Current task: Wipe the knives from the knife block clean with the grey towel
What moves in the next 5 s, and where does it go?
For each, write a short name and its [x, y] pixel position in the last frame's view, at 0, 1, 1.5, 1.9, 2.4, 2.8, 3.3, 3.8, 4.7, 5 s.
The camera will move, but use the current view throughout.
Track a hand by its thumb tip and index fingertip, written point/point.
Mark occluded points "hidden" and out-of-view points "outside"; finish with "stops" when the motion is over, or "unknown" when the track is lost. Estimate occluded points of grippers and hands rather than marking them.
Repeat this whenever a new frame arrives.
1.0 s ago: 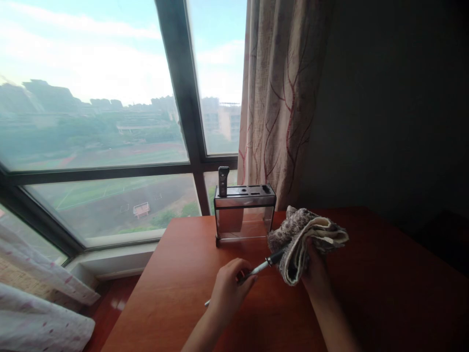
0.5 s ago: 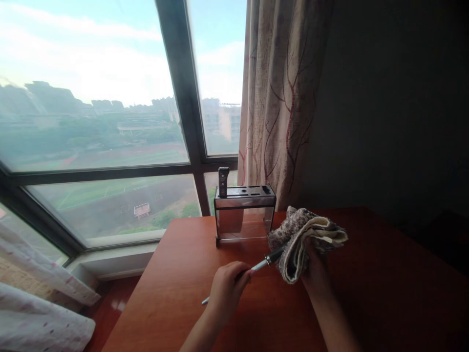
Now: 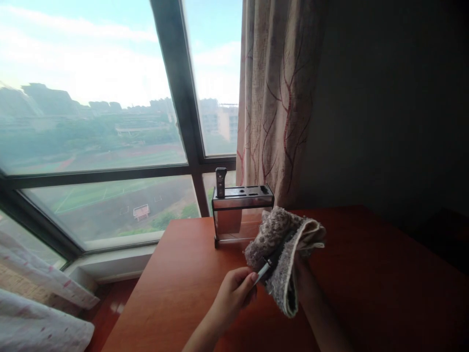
black-handled sharpening steel: [260, 275] [266, 281] [259, 265] [264, 273] [265, 277] [259, 261] [269, 279] [261, 265] [267, 278] [256, 259]
grey towel: [284, 254] [289, 249] [291, 246] [292, 248] [294, 251] [293, 244] [297, 252] [285, 246] stops
left hand: [257, 272]/[255, 292] [262, 283]/[270, 304] [252, 274]/[249, 281] [259, 280]/[259, 299] [258, 278]/[264, 300] [248, 270]/[247, 275] [258, 280]/[263, 305] [257, 275]/[258, 280] [260, 276]/[267, 303] [247, 269]/[246, 264]

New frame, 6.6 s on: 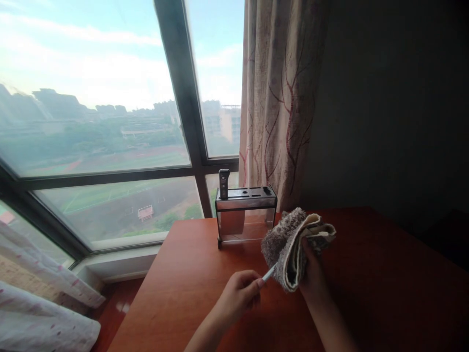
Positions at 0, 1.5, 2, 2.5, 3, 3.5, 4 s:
black-handled sharpening steel: [270, 273] [276, 272] [264, 254] [261, 256] [263, 236] [288, 245] [297, 238]
grey towel: [295, 245] hidden [291, 252] [291, 249] [254, 263] [277, 256] [286, 259]
left hand: [265, 279]/[264, 292] [266, 278]/[272, 294] [257, 274]/[264, 266] [255, 271]/[255, 272] [257, 274]/[257, 265] [266, 289]/[278, 278] [272, 307]/[276, 298]

